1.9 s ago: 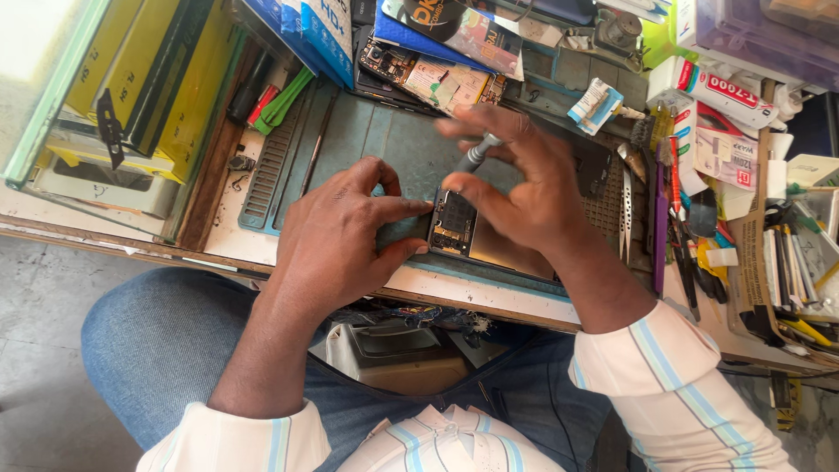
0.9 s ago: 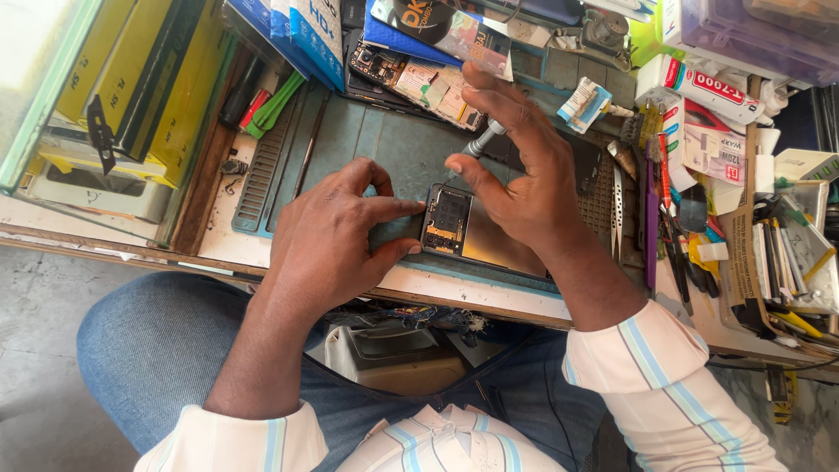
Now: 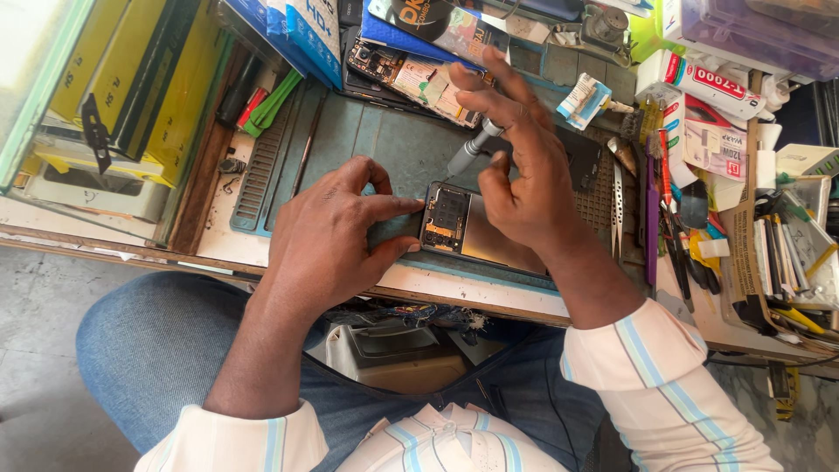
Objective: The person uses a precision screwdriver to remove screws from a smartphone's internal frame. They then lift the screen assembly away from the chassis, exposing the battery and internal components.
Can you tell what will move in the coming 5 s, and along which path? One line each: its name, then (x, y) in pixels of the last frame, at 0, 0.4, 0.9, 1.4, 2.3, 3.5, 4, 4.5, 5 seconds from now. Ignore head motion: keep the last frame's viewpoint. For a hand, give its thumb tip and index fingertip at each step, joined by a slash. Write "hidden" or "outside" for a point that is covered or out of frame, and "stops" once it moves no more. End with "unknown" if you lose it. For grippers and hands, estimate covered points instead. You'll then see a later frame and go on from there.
gray precision screwdriver: (472, 148) (475, 143) (478, 140) (474, 139) (476, 145) (619, 95) stops
smartphone with back cover removed: (486, 232) (486, 232) (486, 232) (486, 232) (493, 229) (516, 231) (508, 230) stops
left hand: (413, 247)/(414, 207) (415, 246)/(413, 208) (416, 247)/(414, 207) (415, 246)/(411, 207) (425, 262)/(424, 169) (431, 264)/(458, 169) (430, 259)/(447, 170) stops
right hand: (501, 163)/(458, 99) (469, 160)/(472, 98) (469, 161)/(469, 94) (476, 162)/(472, 91) (457, 172)/(471, 82) (597, 93)/(615, 81) (594, 93)/(608, 83) (600, 89)/(612, 84) (600, 87)/(611, 83)

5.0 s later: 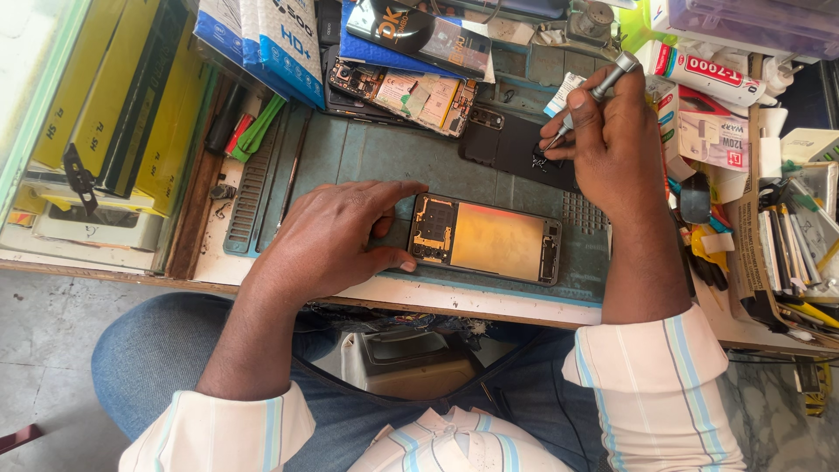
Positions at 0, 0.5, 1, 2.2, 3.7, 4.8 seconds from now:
gray precision screwdriver: (594, 96) (593, 96) (588, 100) (588, 93) (452, 238) (443, 231)
right hand: (575, 88)/(588, 82) (573, 90)/(586, 86) (569, 92)/(586, 87) (561, 90)/(581, 77) (433, 265)/(441, 220) (437, 260)/(427, 218)

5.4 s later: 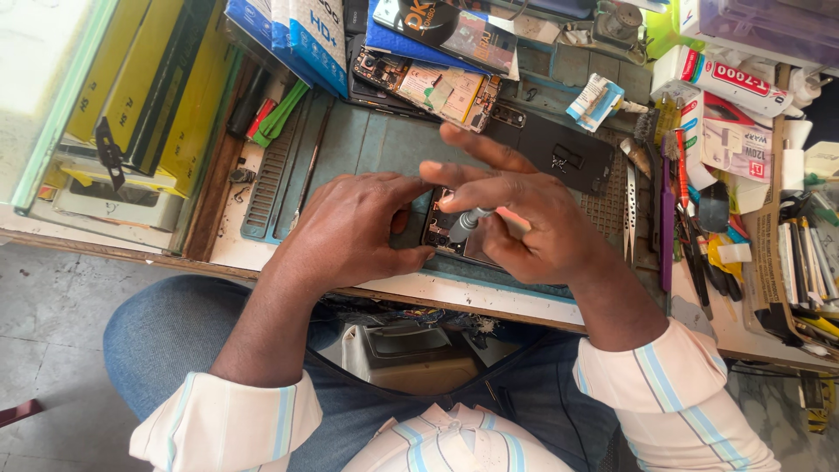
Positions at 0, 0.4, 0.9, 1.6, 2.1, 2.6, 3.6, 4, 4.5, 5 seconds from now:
gray precision screwdriver: (467, 222) (464, 216) (469, 223) (481, 198) (611, 94) (597, 101) (607, 95) (627, 88) (687, 123) (606, 246)
left hand: (420, 258)/(429, 187) (420, 256)/(436, 176) (423, 258)/(425, 196) (419, 257)/(435, 176) (424, 254)/(440, 173) (419, 257)/(437, 172) (424, 254)/(438, 173) (424, 255)/(437, 173) (444, 265)/(446, 163) (445, 265)/(457, 170)
right hand: (481, 218)/(444, 207) (466, 227)/(449, 196) (474, 232)/(450, 200) (477, 219)/(474, 148) (576, 108)/(628, 40) (578, 106)/(591, 87) (591, 91)/(600, 81) (609, 87)/(622, 73) (664, 155)/(687, 121) (595, 267)/(607, 231)

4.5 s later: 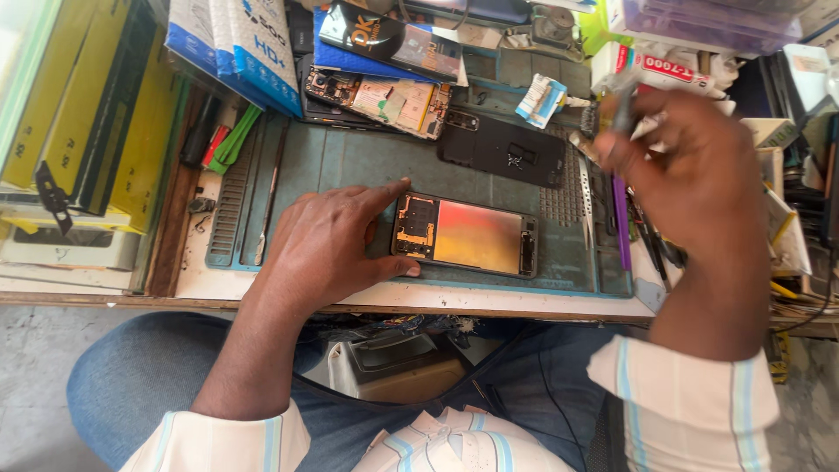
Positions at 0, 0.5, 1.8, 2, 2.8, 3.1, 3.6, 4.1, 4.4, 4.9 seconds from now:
gray precision screwdriver: (623, 115) (571, 237) (573, 222) (569, 228) (570, 223) (563, 224) (561, 219) (566, 225) (565, 227) (622, 221)
left hand: (416, 271)/(407, 172) (417, 270)/(419, 178) (407, 274)/(402, 184) (410, 273)/(406, 187) (410, 269)/(400, 188) (408, 273)/(399, 190) (409, 270)/(401, 187) (408, 270)/(398, 187) (410, 270)/(399, 187) (408, 271)/(406, 185)
right hand: (607, 147)/(623, 114) (561, 257)/(568, 222) (553, 235)/(591, 178) (551, 238)/(582, 187) (546, 226)/(572, 177) (540, 234)/(570, 186) (545, 239)/(579, 176) (543, 232)/(567, 184) (554, 239)/(574, 185) (596, 226)/(647, 180)

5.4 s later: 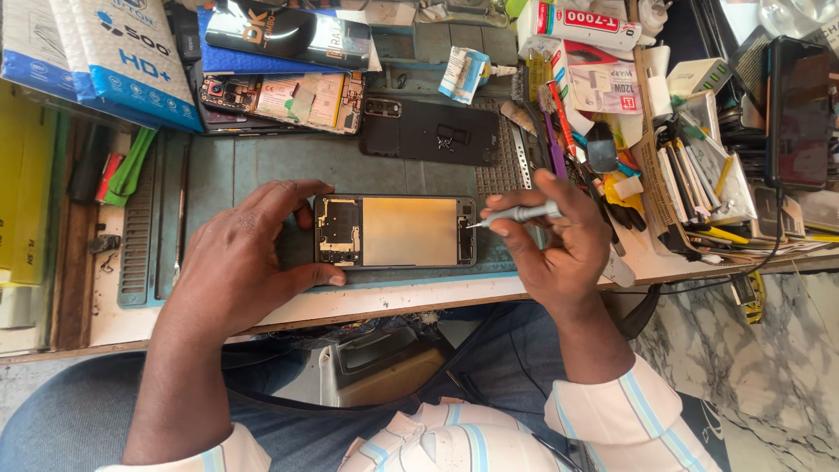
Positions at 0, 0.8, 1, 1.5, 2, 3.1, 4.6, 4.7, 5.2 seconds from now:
gray precision screwdriver: (516, 214) (495, 211) (494, 209) (518, 186) (491, 227) (489, 177) stops
smartphone with back cover removed: (395, 232) (394, 234) (395, 235) (395, 233) (386, 233) (387, 225) (363, 242) (356, 248) (393, 200)
flat black pry tool: (600, 148) (600, 148) (600, 148) (600, 148) (600, 148) (632, 132) (454, 234) (453, 235) (503, 208)
left hand: (341, 285)/(324, 188) (343, 281)/(322, 194) (340, 281)/(321, 194) (340, 281)/(322, 191) (344, 281)/(316, 195) (345, 274)/(317, 196) (331, 253)/(313, 234) (336, 255)/(325, 232) (344, 250)/(330, 225)
right hand: (501, 227)/(540, 172) (478, 220)/(507, 163) (476, 219)/(502, 160) (495, 215)/(523, 152) (494, 240)/(503, 196) (638, 135)/(648, 127) (420, 276)/(430, 213) (416, 274)/(427, 220) (469, 208)/(487, 177)

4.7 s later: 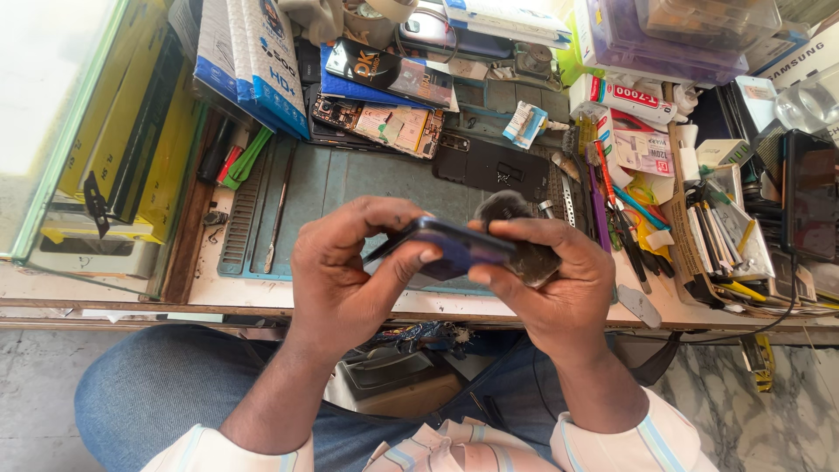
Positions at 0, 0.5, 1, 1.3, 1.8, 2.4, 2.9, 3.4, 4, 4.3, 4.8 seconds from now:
smartphone with back cover removed: (443, 248) (463, 217) (432, 227) (429, 232) (433, 237) (428, 245) stops
flat black pry tool: (524, 249) (560, 236) (541, 230) (553, 230) (549, 241) (532, 250) (527, 253) (513, 254) (477, 248) (452, 248) (455, 254)
left hand: (432, 249)/(426, 229) (414, 253)/(402, 231) (390, 220)/(383, 191) (395, 226)/(387, 203) (394, 234)/(394, 211) (404, 248)/(392, 224) (405, 248)/(395, 228) (405, 247)/(396, 229) (402, 247)/(391, 232) (399, 248)/(390, 233) (404, 251)/(398, 227)
right hand: (485, 278)/(502, 234) (529, 232)/(547, 209) (523, 244)/(519, 227) (543, 241)/(558, 198) (527, 247)/(535, 233) (514, 256)/(514, 241) (509, 259)/(510, 244) (501, 260)/(504, 245) (489, 266)/(485, 244) (464, 265)/(463, 249) (454, 256)/(446, 236)

